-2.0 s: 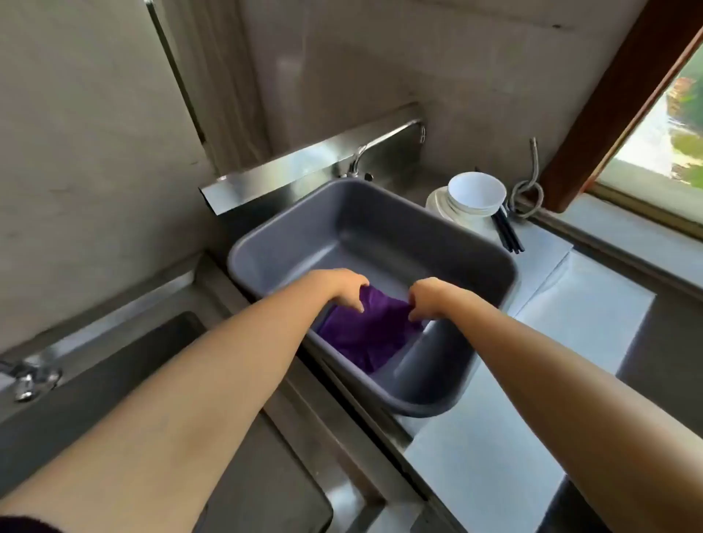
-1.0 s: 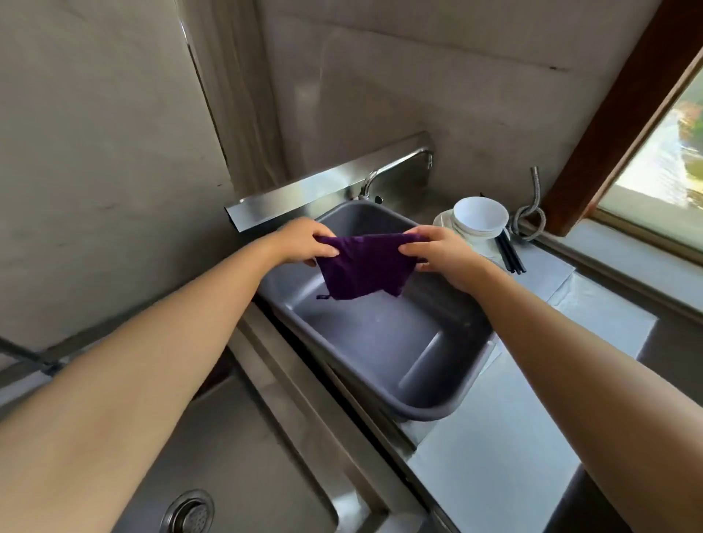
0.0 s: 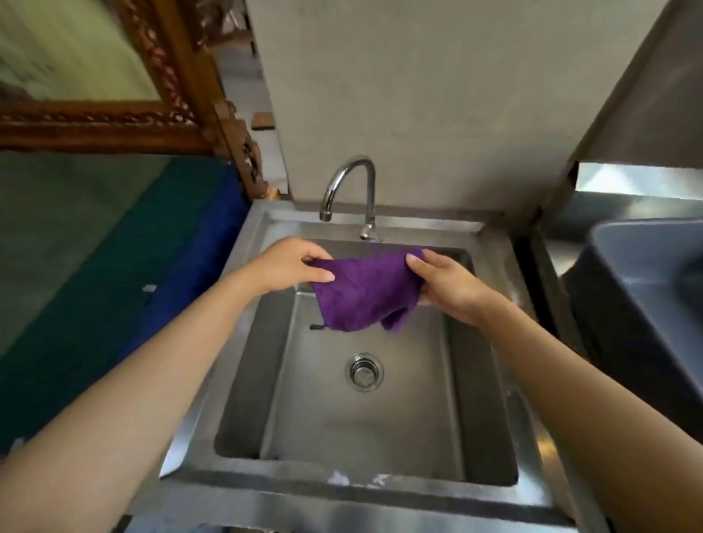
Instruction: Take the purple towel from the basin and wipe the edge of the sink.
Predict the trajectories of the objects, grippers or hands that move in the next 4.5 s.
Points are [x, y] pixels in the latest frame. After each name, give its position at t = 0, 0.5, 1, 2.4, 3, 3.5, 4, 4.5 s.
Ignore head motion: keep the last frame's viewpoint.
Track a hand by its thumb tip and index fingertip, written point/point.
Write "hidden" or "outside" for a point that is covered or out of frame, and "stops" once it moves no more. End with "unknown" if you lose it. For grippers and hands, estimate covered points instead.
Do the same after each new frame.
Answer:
purple towel: [368, 289] [275, 357] [239, 333] [265, 252] [281, 225] [267, 236] [253, 278] [230, 335]
left hand: [333, 280]/[341, 269] [240, 346]/[244, 335] [207, 360]/[197, 343] [222, 313]/[221, 295] [244, 280]/[236, 262] [242, 279]/[236, 260] [226, 337]/[216, 317] [204, 404]/[191, 374]
right hand: [406, 258]/[392, 262] [290, 344]/[289, 341] [221, 344]/[225, 336] [257, 266]/[258, 254] [270, 227]/[272, 217] [261, 240]/[261, 226] [247, 286]/[244, 270] [223, 347]/[220, 329]

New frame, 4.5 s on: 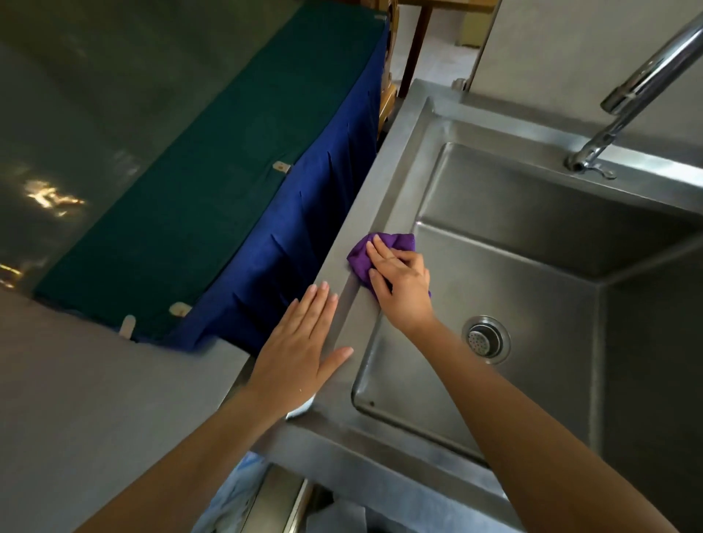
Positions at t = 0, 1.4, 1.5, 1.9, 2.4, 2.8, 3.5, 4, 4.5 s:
purple towel: [380, 256] [366, 429] [364, 443] [565, 514] outside [526, 532] outside outside outside
left hand: [349, 341]/[327, 294] [308, 488]/[275, 402] [302, 498]/[277, 401] [421, 528]/[395, 425] [448, 474]/[424, 421] [448, 475]/[423, 423] [447, 475]/[420, 424] [453, 478]/[422, 421] outside/[587, 491]
right hand: [371, 270]/[366, 245] [355, 425]/[334, 396] [338, 444]/[328, 418] [553, 498]/[547, 465] outside/[602, 506] [509, 522]/[506, 495] outside [518, 523]/outside outside

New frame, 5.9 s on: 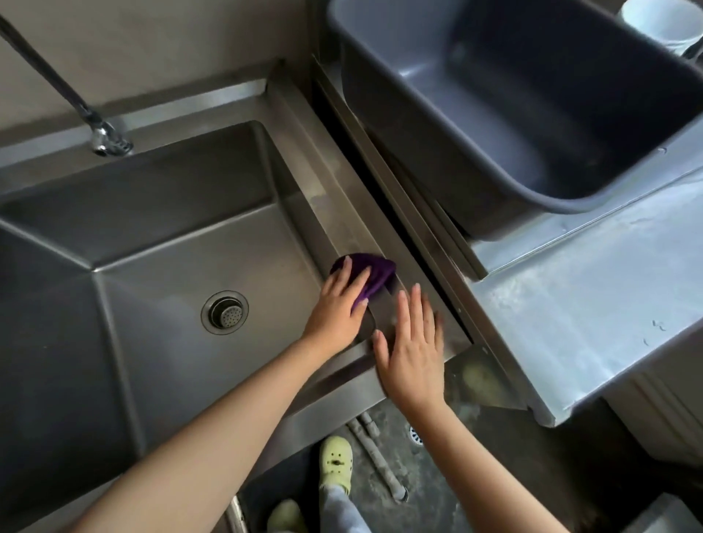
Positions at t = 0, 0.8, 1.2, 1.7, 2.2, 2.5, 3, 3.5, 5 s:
purple towel: [365, 274] [353, 252] [328, 208] [320, 223] [307, 215] [310, 230] [322, 212] [304, 170] [212, 173]
left hand: [362, 298]/[366, 267] [354, 267]/[364, 249] [330, 220]/[336, 202] [306, 247]/[303, 209] [329, 373]/[333, 348] [324, 342]/[323, 310] [326, 217]/[320, 193] [306, 172]/[299, 149] [211, 181]/[212, 159]
right hand: [378, 328]/[404, 292] [386, 330]/[405, 298] [373, 309]/[391, 276] [316, 235]/[323, 202] [310, 217]/[308, 190] [319, 219]/[326, 213] [327, 223]/[348, 181] [322, 228]/[350, 192] [223, 138]/[228, 140]

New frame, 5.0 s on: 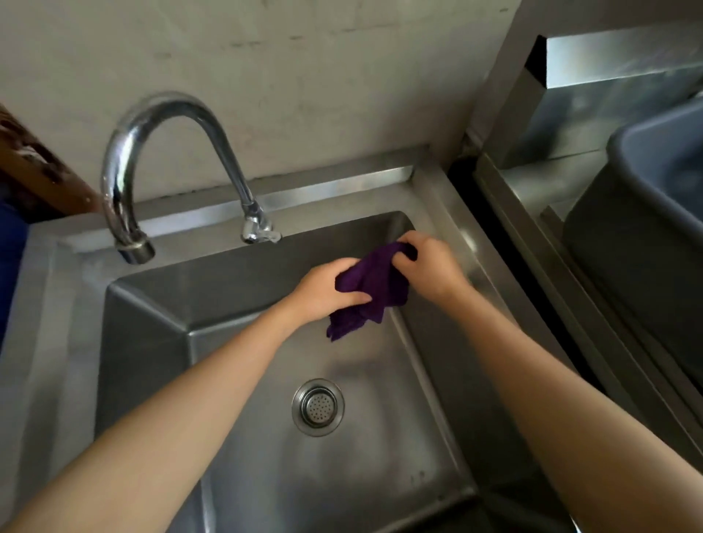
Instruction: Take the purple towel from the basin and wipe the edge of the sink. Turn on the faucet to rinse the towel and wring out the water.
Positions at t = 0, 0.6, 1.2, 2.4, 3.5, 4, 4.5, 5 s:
purple towel: [371, 286] [316, 256] [378, 211] [396, 191] [441, 247] [436, 287] [286, 316] [237, 337]
left hand: [372, 297]/[370, 267] [311, 249]/[305, 250] [311, 278]/[300, 231] [315, 271]/[296, 224] [332, 254]/[296, 217] [364, 281]/[349, 268] [275, 310]/[276, 297] [212, 326]/[229, 321]
right hand: [394, 251]/[393, 250] [328, 225]/[330, 231] [389, 201]/[384, 205] [376, 201]/[376, 187] [418, 276]/[416, 255] [418, 295]/[412, 271] [303, 292]/[299, 284] [242, 223]/[255, 244]

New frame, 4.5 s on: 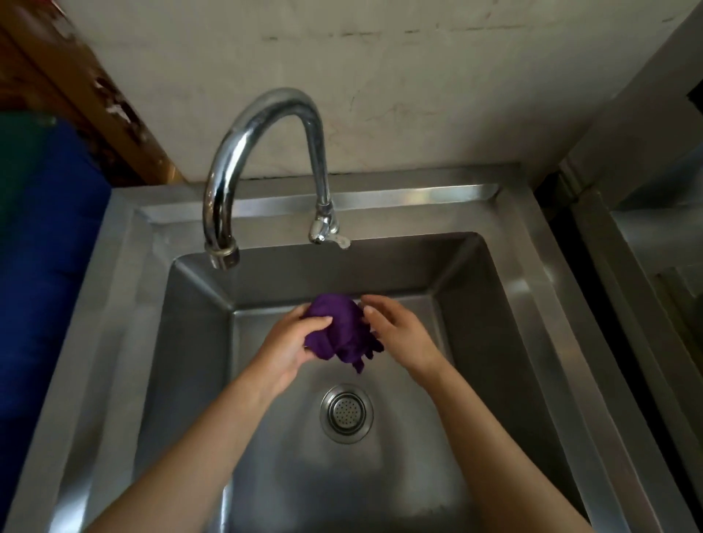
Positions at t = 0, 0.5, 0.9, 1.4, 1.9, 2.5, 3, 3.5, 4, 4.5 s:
purple towel: [342, 329] [288, 339] [279, 334] [275, 328] [276, 323] [289, 320] [296, 320] [290, 331] [295, 319] [298, 320]
left hand: [331, 320]/[334, 306] [268, 326]/[282, 320] [262, 330]/[274, 318] [258, 323]/[267, 312] [252, 316]/[267, 310] [267, 310]/[283, 304] [279, 308]/[292, 302] [273, 296]/[289, 308] [270, 296]/[280, 299] [275, 307]/[284, 302]
right hand: [364, 309]/[359, 296] [313, 223]/[321, 246] [307, 225]/[325, 239] [310, 225]/[323, 234] [311, 224]/[324, 232] [313, 225]/[323, 235] [345, 255]/[340, 269] [280, 307]/[293, 317] [308, 285]/[303, 294] [314, 293]/[304, 292]

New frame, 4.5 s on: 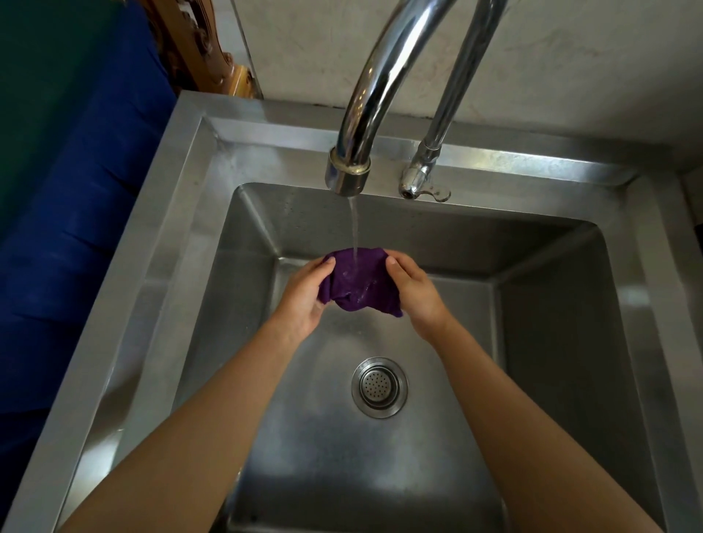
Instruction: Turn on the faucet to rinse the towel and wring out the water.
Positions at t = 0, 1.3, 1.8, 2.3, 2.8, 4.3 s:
left hand: [336, 262]/[347, 258] [338, 236]/[350, 254] [343, 252]/[359, 269] [353, 260]/[363, 274] [340, 268]/[340, 268] [352, 262]/[368, 272]
right hand: [387, 256]/[374, 252] [360, 250]/[356, 249] [378, 243]/[377, 263] [345, 242]/[358, 257] [371, 256]/[375, 266] [334, 251]/[354, 257]

